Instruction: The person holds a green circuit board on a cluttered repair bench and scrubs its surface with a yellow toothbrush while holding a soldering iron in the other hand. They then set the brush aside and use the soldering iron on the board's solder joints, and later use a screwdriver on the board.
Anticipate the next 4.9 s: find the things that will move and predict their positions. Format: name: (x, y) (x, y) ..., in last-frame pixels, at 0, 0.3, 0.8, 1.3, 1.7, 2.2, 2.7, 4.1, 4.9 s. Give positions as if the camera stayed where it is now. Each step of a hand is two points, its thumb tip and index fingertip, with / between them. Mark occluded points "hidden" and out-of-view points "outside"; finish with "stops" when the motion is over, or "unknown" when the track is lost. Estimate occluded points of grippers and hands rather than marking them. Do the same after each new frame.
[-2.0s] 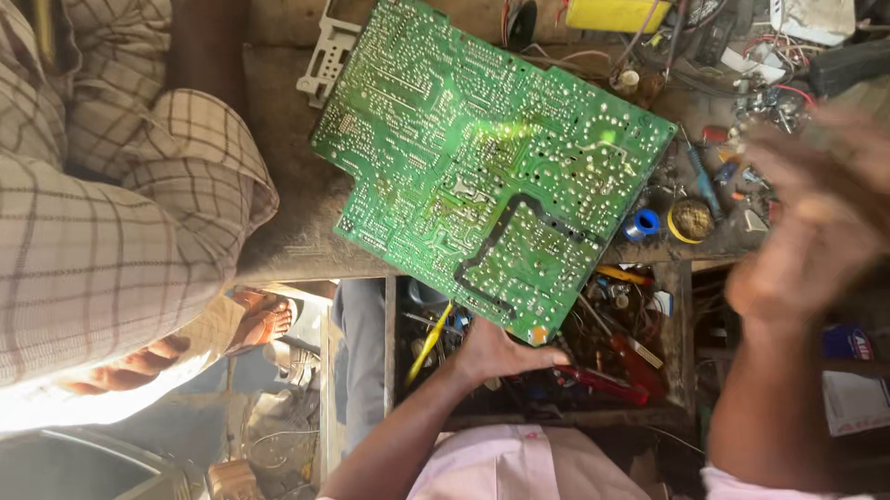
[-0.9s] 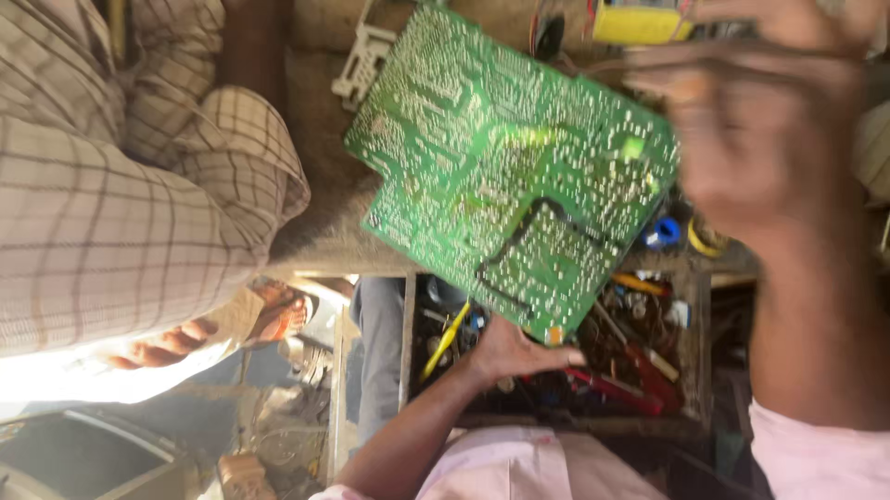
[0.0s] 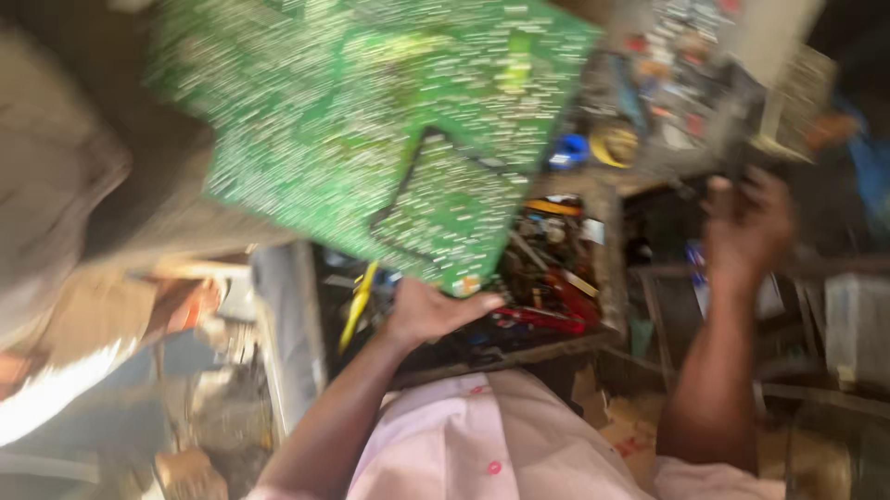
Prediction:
green circuit board: (382, 90) (405, 93) (405, 92) (412, 93) (417, 92) (412, 94) stops
soldering iron: (737, 153) (773, 149) (786, 175) (672, 166) (662, 166) (671, 168) (660, 197) (681, 188) (665, 199)
left hand: (495, 304)/(480, 255) (509, 304)/(478, 223) (498, 288)/(480, 220) (440, 257)/(467, 231) (453, 259)/(474, 241) (445, 261)/(478, 228) stops
right hand: (716, 165)/(753, 148) (761, 162)/(791, 146) (852, 233)/(834, 235) (729, 158)/(734, 167) (713, 156)/(724, 156) (729, 160)/(728, 160) (702, 218)/(702, 195) (738, 194)/(739, 178) (723, 211)/(714, 184)

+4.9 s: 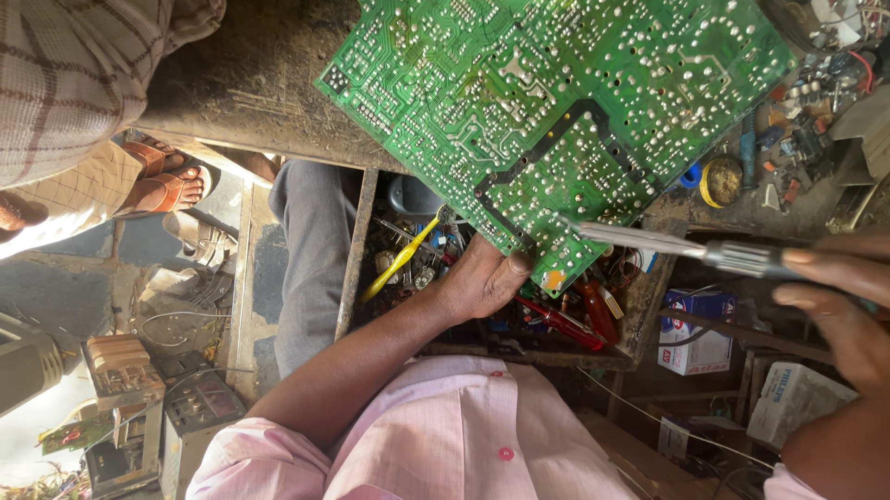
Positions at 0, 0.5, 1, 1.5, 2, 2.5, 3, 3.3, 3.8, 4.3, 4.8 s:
soldering iron: (737, 256) (760, 250) (746, 271) (725, 293) (694, 313) stops
left hand: (521, 257)/(552, 216) (522, 258)/(552, 212) (522, 257)/(549, 210) (523, 255)/(544, 227) (523, 255)/(539, 222) (521, 254)/(539, 224) (518, 255)/(537, 222) (517, 256)/(535, 217) stops
right hand: (792, 287)/(796, 259) (813, 290)/(817, 273) (790, 330)/(791, 305) (753, 364)/(739, 326) (723, 376)/(718, 360) (711, 397)/(701, 351) (708, 424)/(698, 347) (704, 444)/(703, 351) (700, 438)/(696, 348) stops

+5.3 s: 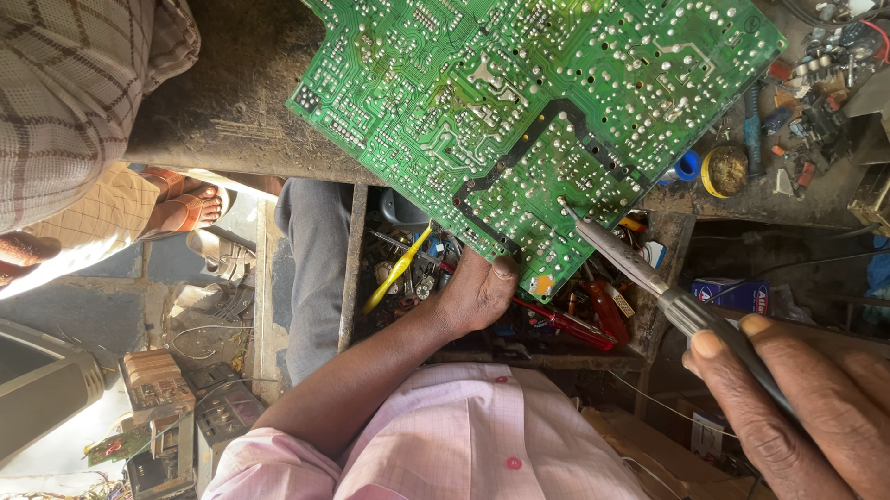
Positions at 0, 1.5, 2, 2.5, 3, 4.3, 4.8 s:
soldering iron: (684, 310) (687, 302) (688, 298) (687, 298) (687, 298) (689, 296) (694, 292)
left hand: (507, 263)/(530, 213) (507, 262)/(530, 214) (508, 262)/(528, 215) (506, 262)/(527, 213) (507, 259)/(526, 214) (510, 262)/(531, 219) (549, 304)/(539, 274)
right hand: (703, 436)/(686, 347) (719, 389)/(698, 340) (716, 405)/(686, 337) (723, 388)/(686, 332) (711, 394)/(679, 331) (722, 387)/(689, 338) (717, 386)/(691, 330)

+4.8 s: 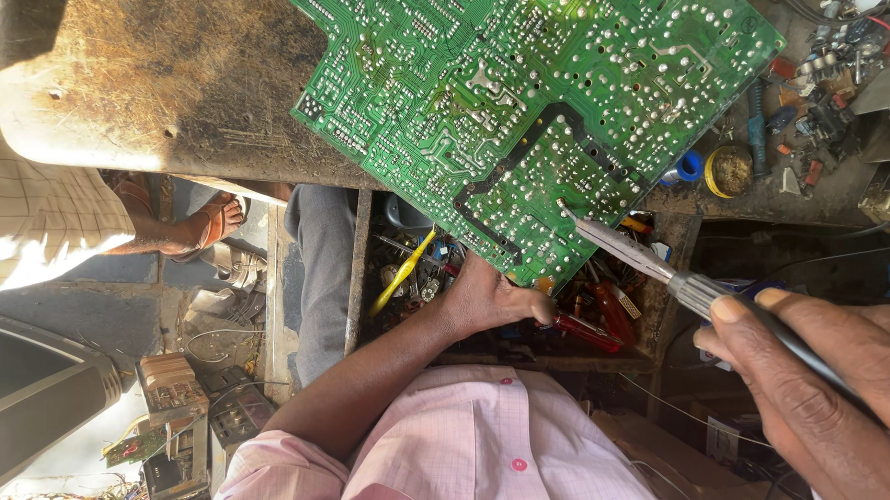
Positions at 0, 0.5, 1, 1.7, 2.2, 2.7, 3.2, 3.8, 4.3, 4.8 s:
soldering iron: (698, 293) (698, 291) (690, 302) (686, 312) (684, 313) (686, 305) stops
left hand: (554, 307)/(545, 276) (566, 345)/(547, 213) (565, 347)/(545, 209) (572, 345)/(555, 212) (571, 349)/(541, 205) (572, 343)/(546, 210) (582, 321)/(557, 220) (577, 303)/(563, 244) (576, 298)/(561, 257) (577, 299)/(564, 249)
right hand: (724, 388)/(696, 331) (738, 376)/(704, 328) (723, 389)/(703, 332) (712, 384)/(697, 337) (700, 383)/(693, 338) (727, 386)/(699, 335) (730, 391)/(695, 339) (720, 392)/(693, 339) (721, 394)/(699, 340) (736, 384)/(702, 344)

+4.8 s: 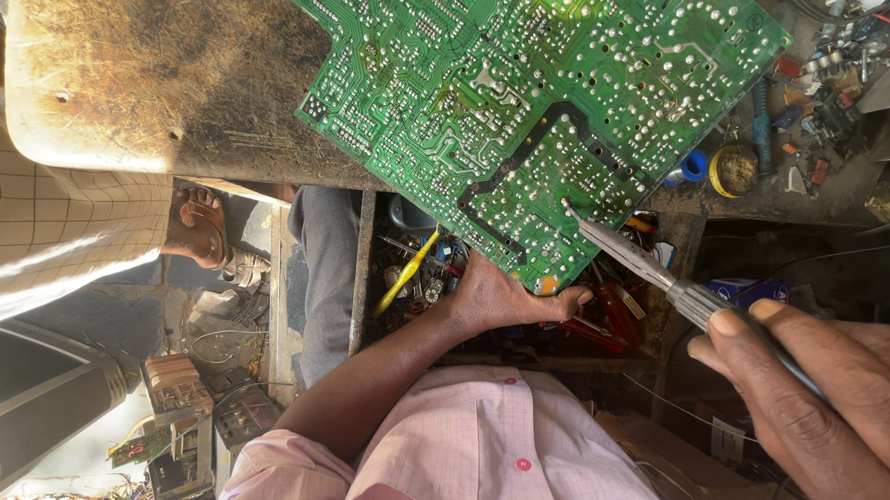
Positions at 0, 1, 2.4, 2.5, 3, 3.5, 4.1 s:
green circuit board: (530, 75) (529, 77) (536, 67) (537, 69) (542, 73) (554, 53) (529, 54)
soldering iron: (695, 304) (698, 301) (709, 272) (709, 274) (710, 267) (704, 246) (683, 250)
left hand: (582, 299)/(569, 249) (580, 303)/(564, 251) (586, 295)/(572, 225) (586, 295)/(574, 230) (586, 292)/(569, 215) (589, 282)/(571, 203) (578, 282)/(555, 192)
right hand: (744, 384)/(709, 344) (733, 387)/(713, 334) (747, 339)/(726, 297) (744, 341)/(722, 300) (739, 332)/(729, 285) (727, 298)/(722, 256) (725, 301)/(707, 264)

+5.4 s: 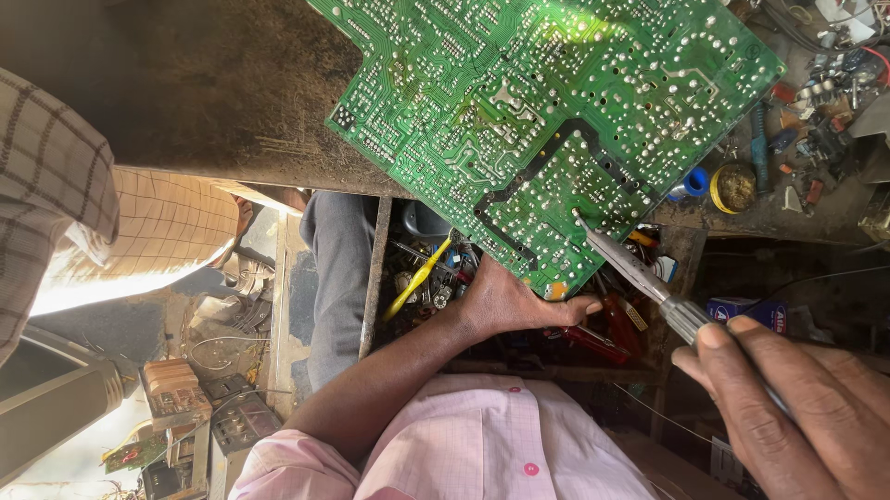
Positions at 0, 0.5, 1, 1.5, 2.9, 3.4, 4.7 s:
soldering iron: (686, 319) (686, 317) (686, 314) (686, 312) (709, 291) (737, 275) (743, 256)
right hand: (704, 393)/(698, 337) (715, 388)/(706, 333) (711, 382)/(702, 326) (712, 380)/(700, 331) (739, 334)/(752, 278) (760, 310)/(780, 268) (787, 267)/(785, 265)

